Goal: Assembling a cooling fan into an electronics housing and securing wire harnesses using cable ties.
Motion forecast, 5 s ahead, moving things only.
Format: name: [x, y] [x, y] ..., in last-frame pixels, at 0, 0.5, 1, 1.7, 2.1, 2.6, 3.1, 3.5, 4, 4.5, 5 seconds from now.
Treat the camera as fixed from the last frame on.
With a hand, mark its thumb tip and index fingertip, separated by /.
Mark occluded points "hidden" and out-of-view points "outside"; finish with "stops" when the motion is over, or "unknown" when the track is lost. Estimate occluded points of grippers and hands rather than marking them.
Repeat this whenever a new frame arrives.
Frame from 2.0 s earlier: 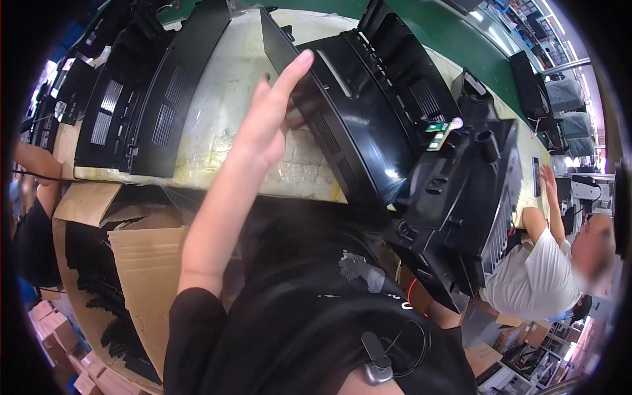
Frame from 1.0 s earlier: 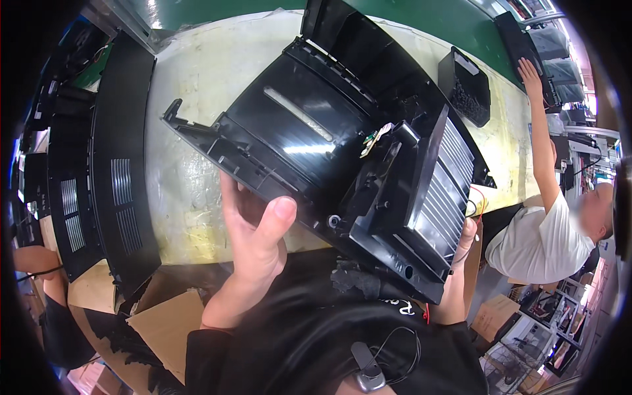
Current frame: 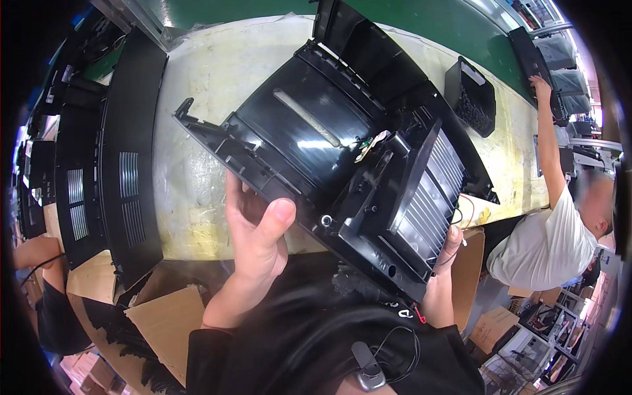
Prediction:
black U-shaped plastic housing: [318, 123] [318, 126] [318, 125] [324, 138] [377, 170] [394, 175] [405, 25] outside outside stops
cooling fan and heatsink module: [407, 202] [409, 205] [406, 201] [407, 192] [396, 152] [393, 142] outside outside outside stops
cooling fan and heatsink module: hidden hidden hidden hidden hidden hidden outside outside outside [141, 6] [152, 3]
left hand: [288, 201]/[253, 146] [286, 202]/[252, 146] [284, 201]/[257, 146] [285, 163]/[251, 130] [271, 47]/[282, 51] [297, 190]/[324, 159] [364, 3]/outside outside outside [288, 9]/[288, 17] [283, 6]/[282, 11]
right hand: [454, 227]/[415, 192] [461, 229]/[420, 192] [463, 228]/[420, 188] [439, 221]/[415, 195] [430, 258]/[382, 205] [492, 147]/[470, 133] [489, 28]/[449, 19] outside outside outside outside

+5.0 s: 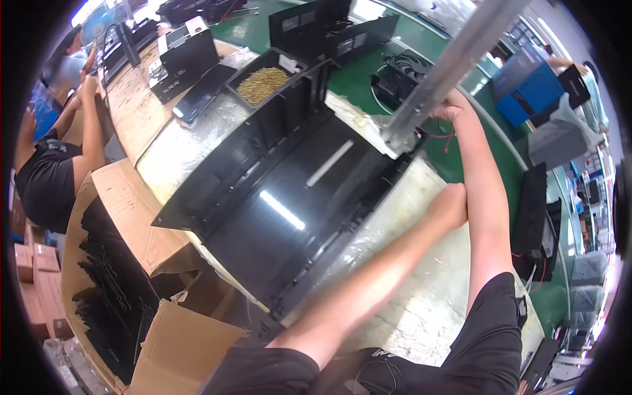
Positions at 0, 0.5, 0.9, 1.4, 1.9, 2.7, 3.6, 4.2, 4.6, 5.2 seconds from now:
cooling fan and heatsink module: [403, 81] [566, 243] [514, 369] [467, 375] [449, 357] [447, 349] [444, 341] stops
black cable tie: hidden hidden hidden hidden hidden hidden hidden [520, 320] [553, 326] [471, 313]
left hand: [469, 197]/[464, 197] [541, 267]/[539, 179] outside/[502, 350] [437, 369]/[422, 363] [415, 356]/[423, 334] [427, 364]/[433, 331] [410, 363]/[436, 315] [421, 333]/[424, 310] [424, 334]/[425, 316] [423, 341]/[427, 324]
right hand: [428, 78]/[423, 82] [562, 260]/[557, 239] [505, 386]/[518, 352] [459, 393]/[472, 367] [444, 369]/[444, 352] [428, 394]/[439, 362] [507, 328]/[508, 319] [518, 327]/[522, 318] [549, 338]/[553, 327] [483, 312]/[480, 305]

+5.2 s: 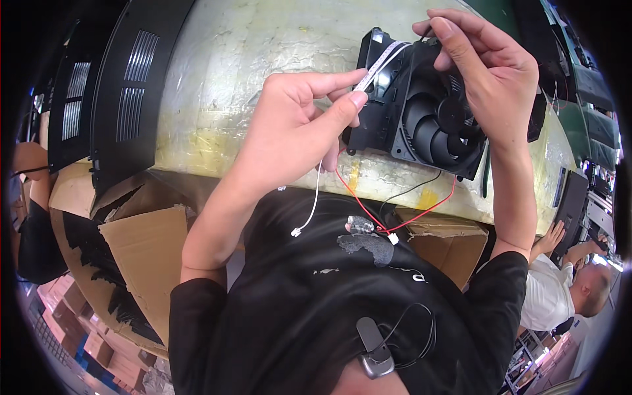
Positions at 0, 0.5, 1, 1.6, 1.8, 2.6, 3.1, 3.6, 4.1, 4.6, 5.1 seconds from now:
black cable tie: [425, 35] [419, 37] [417, 39] hidden hidden [370, 89] [375, 90] [377, 91] [379, 92] [387, 99] [390, 105]
right hand: [442, 25]/[433, 19] [435, 30]/[423, 17] [432, 35]/[420, 19] [401, 60]/[403, 58] [397, 57]/[407, 60] [389, 91]/[401, 86] [401, 83]/[396, 76] [401, 86]/[397, 77] [402, 88]/[398, 80] [401, 105]/[405, 104] [423, 150]/[429, 134]

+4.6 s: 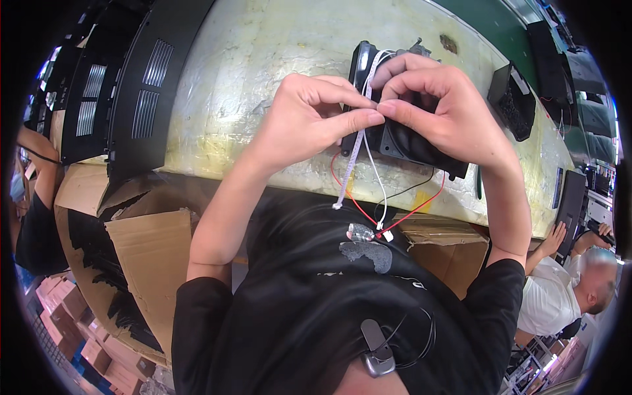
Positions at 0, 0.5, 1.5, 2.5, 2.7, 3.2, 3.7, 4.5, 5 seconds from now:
green-handled cutting pliers: [479, 184] [479, 184] [479, 184] [479, 184] [479, 184] [475, 157] [422, 127] [437, 135] [487, 168]
black cable tie: [376, 105] [380, 110] [369, 100] [357, 105] [361, 100] [357, 114] [355, 101] [296, 65] hidden
left hand: [371, 118]/[373, 106] [362, 121]/[371, 104] [364, 105]/[368, 95] [350, 112]/[362, 102] [352, 112]/[363, 99] [353, 115]/[354, 107] [354, 99]/[351, 95] [298, 88]/[290, 86] [218, 173]/[217, 176]
right hand: [389, 108]/[393, 107] [411, 147]/[416, 132] [331, 183]/[328, 197] [370, 117]/[370, 109] [387, 115]/[388, 107] [470, 168]/[484, 147] [464, 161]/[436, 107] [453, 146]/[439, 110] [501, 145]/[513, 132]

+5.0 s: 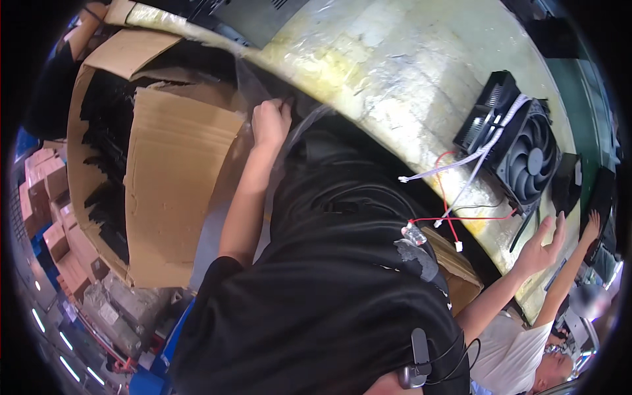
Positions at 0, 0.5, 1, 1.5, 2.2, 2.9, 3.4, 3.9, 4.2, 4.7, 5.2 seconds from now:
cooling fan and heatsink module: [515, 146] [514, 150] [571, 211] [538, 259] [492, 221] [510, 190] [510, 182] [508, 150] [521, 131] [536, 140] [535, 143]
black U-shaped plastic housing: [540, 10] [540, 10] [555, 35] [571, 119] [518, 88] [527, 70] [521, 71] [533, 118] [521, 144] [524, 160] [526, 159]
left hand: [286, 103]/[282, 105] [501, 83]/[491, 33] unknown
right hand: [548, 217]/[559, 212] [497, 184]/[525, 140] [558, 238]/[571, 227] [534, 305]/[542, 268] [520, 264]/[519, 238] [540, 243]/[532, 190] [538, 220]/[534, 187] [526, 201]/[525, 183] [475, 240]/[491, 212] [544, 232]/[547, 229] [571, 255]/[568, 234]

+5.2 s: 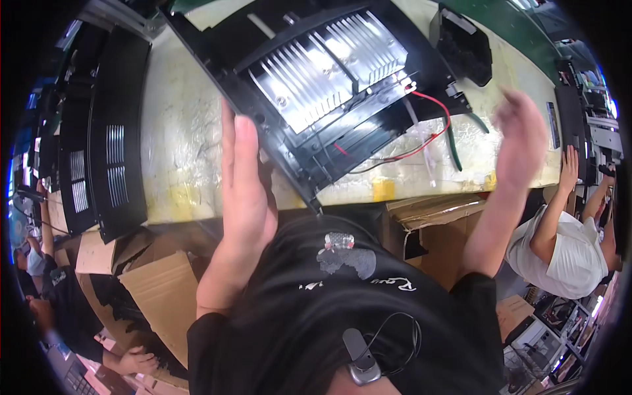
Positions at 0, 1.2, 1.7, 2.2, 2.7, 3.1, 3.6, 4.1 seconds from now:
cooling fan and heatsink module: [328, 77] outside outside outside hidden hidden hidden hidden
black U-shaped plastic housing: [331, 104] outside outside stops
cooling fan and heatsink module: [46, 96] [46, 96] hidden hidden [340, 25] [441, 125] [447, 126] [316, 112]
left hand: [242, 124]/[246, 99] outside outside/[152, 19] outside [323, 122]/[243, 37] [334, 239]/[318, 142] [292, 168]/[279, 160] [258, 134]/[252, 109]
right hand: [517, 104]/[493, 86] outside unknown

